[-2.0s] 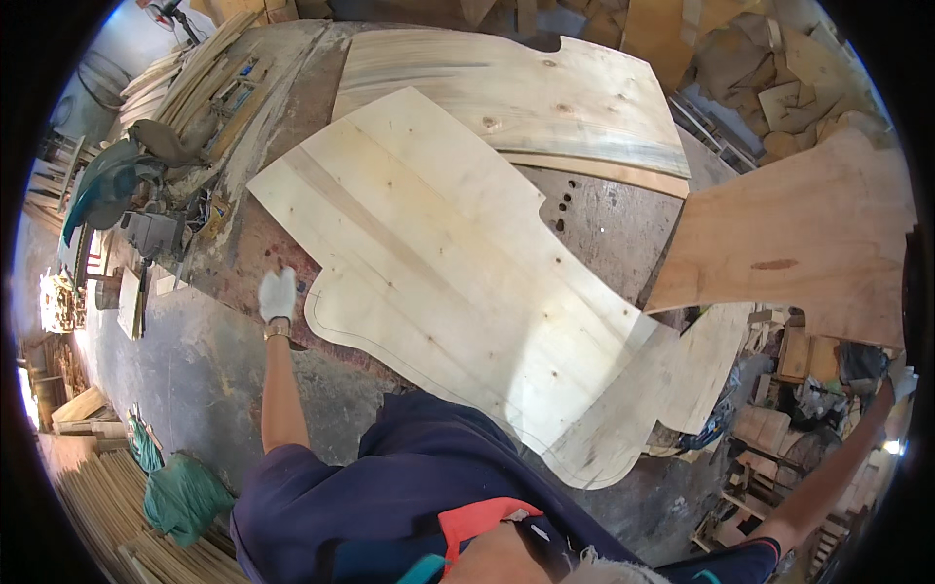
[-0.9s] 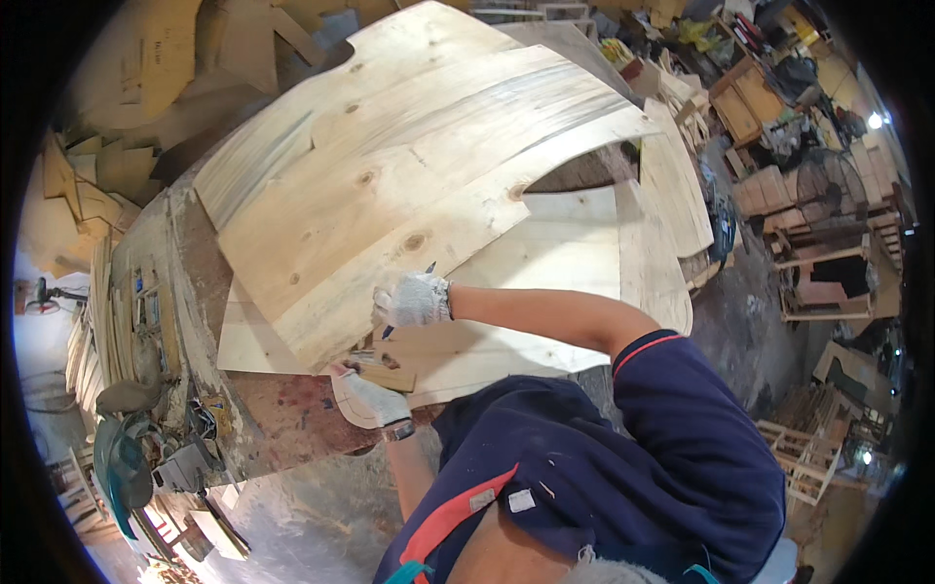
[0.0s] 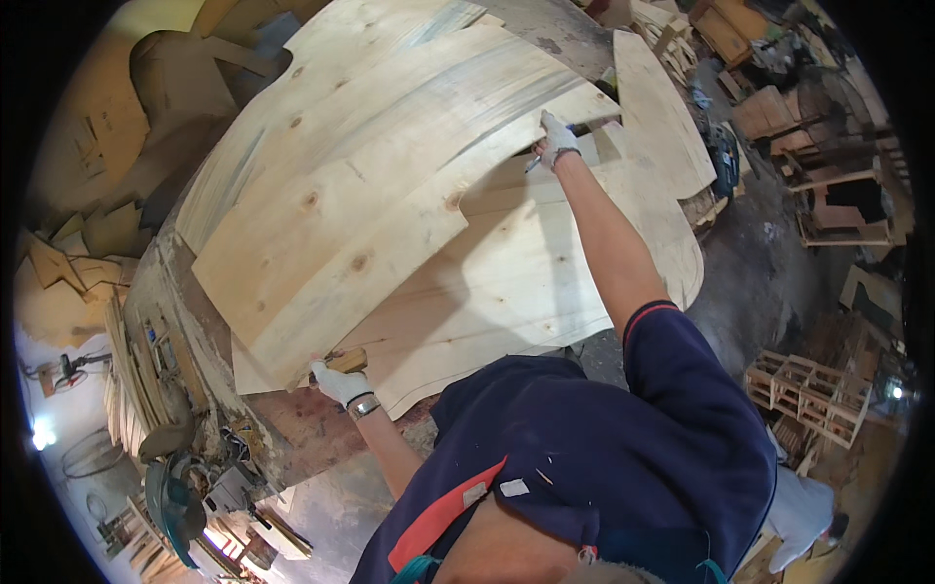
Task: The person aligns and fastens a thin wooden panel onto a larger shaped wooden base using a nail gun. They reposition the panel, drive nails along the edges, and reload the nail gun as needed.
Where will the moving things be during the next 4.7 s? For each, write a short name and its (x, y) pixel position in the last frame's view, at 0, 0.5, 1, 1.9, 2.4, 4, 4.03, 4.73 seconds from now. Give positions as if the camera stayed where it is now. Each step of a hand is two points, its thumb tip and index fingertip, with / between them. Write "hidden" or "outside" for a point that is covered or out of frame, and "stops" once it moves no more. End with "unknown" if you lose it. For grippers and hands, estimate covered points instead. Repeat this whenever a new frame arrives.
large grey-streaked plywood sheet: (387, 197) (420, 262) (435, 290) (456, 263) (425, 288) stops
blue pen: (535, 161) (590, 303) (618, 313) (607, 318) (532, 317) (460, 337) (458, 339) (458, 352)
small brown wooden block: (345, 362) (364, 434) (391, 441) (321, 426) (468, 354) (417, 413) (417, 414) (443, 412)
left hand: (311, 354)/(323, 357) (335, 424)/(343, 422) (364, 437)/(365, 435) (322, 404)/(324, 403) (487, 342)/(474, 319) (409, 368)/(413, 366) (411, 368)/(413, 366) (451, 382)/(434, 388)
right hand: (549, 110)/(541, 123) (592, 266)/(587, 277) (617, 278)/(610, 288) (590, 316)/(586, 323) (560, 290)/(538, 310) (477, 312)/(467, 315) (477, 315)/(466, 318) (471, 304)/(468, 316)

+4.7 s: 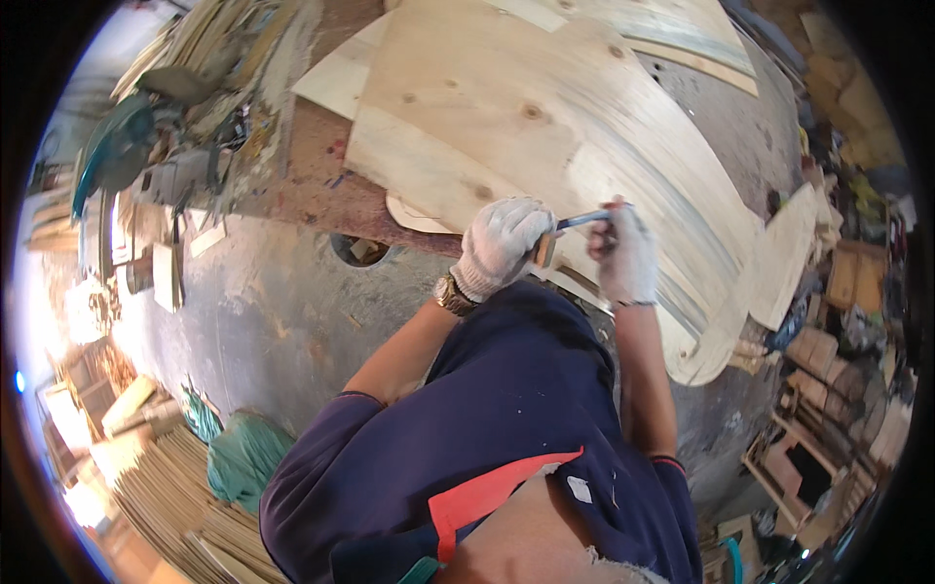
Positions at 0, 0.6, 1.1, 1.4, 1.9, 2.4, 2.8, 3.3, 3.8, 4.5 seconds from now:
large grey-streaked plywood sheet: (573, 153) (573, 153) (573, 153) (606, 177) (601, 181) (587, 183) (589, 180) (570, 164) stops
small rounded plywood panel: (785, 260) (785, 260) (785, 260) (785, 260) (765, 251) (768, 246) (823, 299) (730, 287) (681, 309) (720, 311)
small brown wooden block: (544, 245) (303, 170) (312, 189) hidden hidden hidden hidden hidden hidden hidden
left hand: (553, 235)/(543, 222) (317, 165)/(286, 165) (436, 154)/(410, 137) (572, 264)/(565, 267) (587, 310)/(580, 315) (584, 301)/(587, 308) (605, 303)/(599, 309) (664, 269)/(659, 262) (652, 243)/(641, 250) (655, 349)/(675, 313)
right hand: (629, 199)/(611, 206) (727, 362)/(727, 338) (684, 385)/(681, 357) (839, 440)/(847, 408) (775, 294)/(781, 298) (782, 284)/(778, 289) (836, 329)/(836, 335) (688, 330)/(675, 326) (700, 409)/(702, 413) (709, 360)/(694, 360)

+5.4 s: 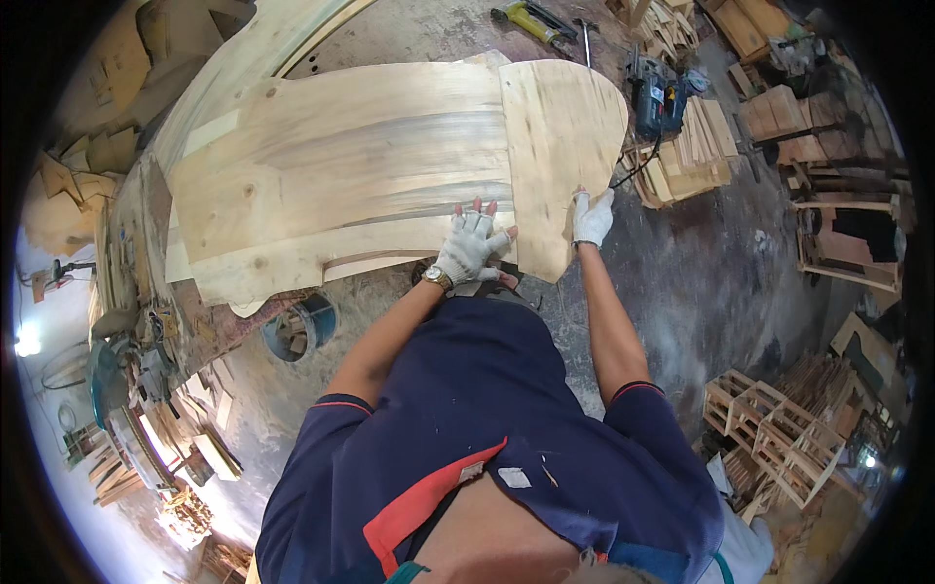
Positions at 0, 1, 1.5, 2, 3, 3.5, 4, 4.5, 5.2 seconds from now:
small rounded plywood panel: (561, 158) (542, 155) (543, 157) (543, 158) (544, 169) (545, 170) (546, 172) (530, 166) (530, 166)
left hand: (502, 277)/(514, 226) (489, 279)/(492, 235) (486, 277)/(492, 238) (487, 277)/(492, 237) (480, 217)/(500, 198) (484, 166)/(501, 140) (482, 148)/(494, 127) (479, 143)/(492, 119) unknown
right hand: (578, 187)/(611, 191) (555, 198)/(591, 186) (553, 195)/(588, 185) (549, 195)/(588, 185) (547, 197)/(595, 189) (547, 203)/(578, 186) (545, 212)/(576, 194) (542, 306)/(537, 305) (481, 270)/(479, 268)

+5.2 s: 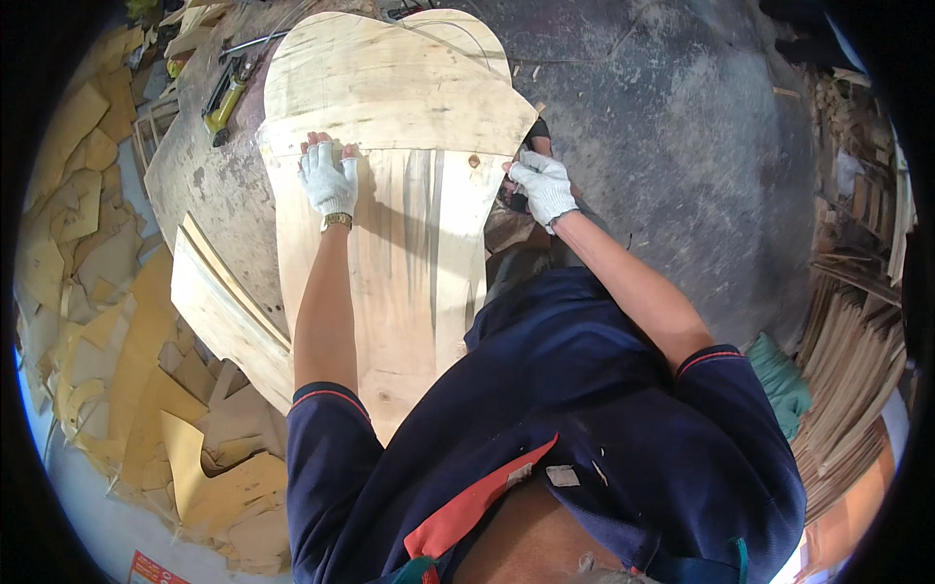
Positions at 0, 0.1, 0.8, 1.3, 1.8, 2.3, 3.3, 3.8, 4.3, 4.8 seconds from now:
right hand: (507, 161)/(505, 161) (508, 159)/(506, 162) (514, 149)/(521, 137) (500, 192)/(505, 177) (518, 149)/(519, 148) (519, 150)/(521, 146) (525, 151)/(523, 149) (529, 156)/(524, 160) (391, 54)/(399, 53) (243, 107)/(225, 106)

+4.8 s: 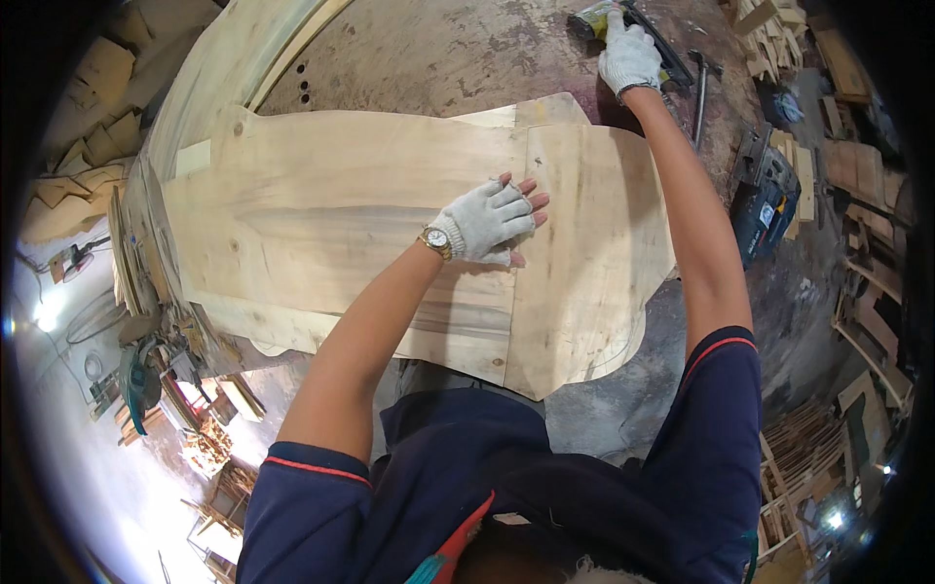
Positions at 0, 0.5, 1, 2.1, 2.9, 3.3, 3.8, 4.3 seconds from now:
yellow nail gun: (621, 32) (726, 171) (525, 431) (528, 409) (568, 158) (569, 152) (562, 184) (564, 215)
left hand: (520, 262)/(540, 215) (524, 252)/(544, 206) (531, 245)/(551, 199) (531, 243)/(550, 202) (512, 158)/(505, 119) stops
right hand: (613, 46)/(623, 20) (695, 197)/(726, 190) (509, 428)/(520, 421) (511, 407)/(528, 399) (552, 145)/(559, 148) (549, 143)/(557, 141) (547, 181)/(554, 181) (546, 221)/(559, 215)

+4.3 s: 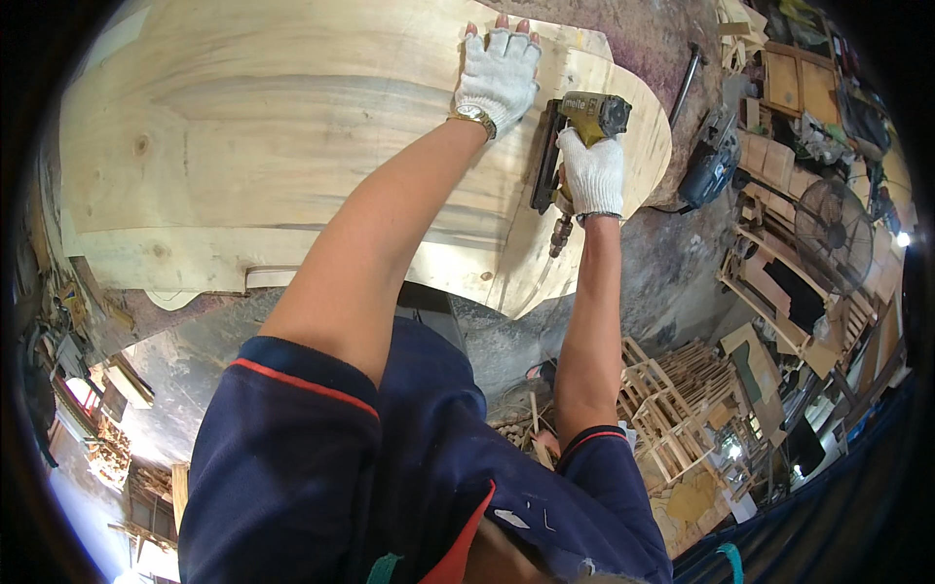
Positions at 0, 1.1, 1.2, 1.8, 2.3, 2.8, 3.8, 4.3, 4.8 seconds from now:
small rounded plywood panel: (581, 182) (581, 182) (581, 182) (581, 182) (581, 182) (581, 182) (581, 182) (577, 188) (540, 225)
yellow nail gun: (579, 131) (556, 217) (556, 218) (535, 250) (521, 281) (510, 309) (499, 322) (580, 309) (604, 329)
left hand: (531, 74)/(532, 35) (552, 103)/(537, 41) (552, 103)/(537, 41) (552, 96)/(536, 33) (552, 95)/(536, 32) (552, 95)/(532, 33) (549, 94)/(534, 30) (441, 255)/(443, 269) (415, 280)/(423, 269)
right hand: (564, 132)/(566, 131) (534, 220)/(541, 220) (534, 224)/(540, 223) (520, 257)/(526, 251) (505, 290)/(508, 284) (495, 317)/(503, 306) (484, 332)/(494, 321) (564, 318)/(581, 305) (592, 347)/(606, 327)

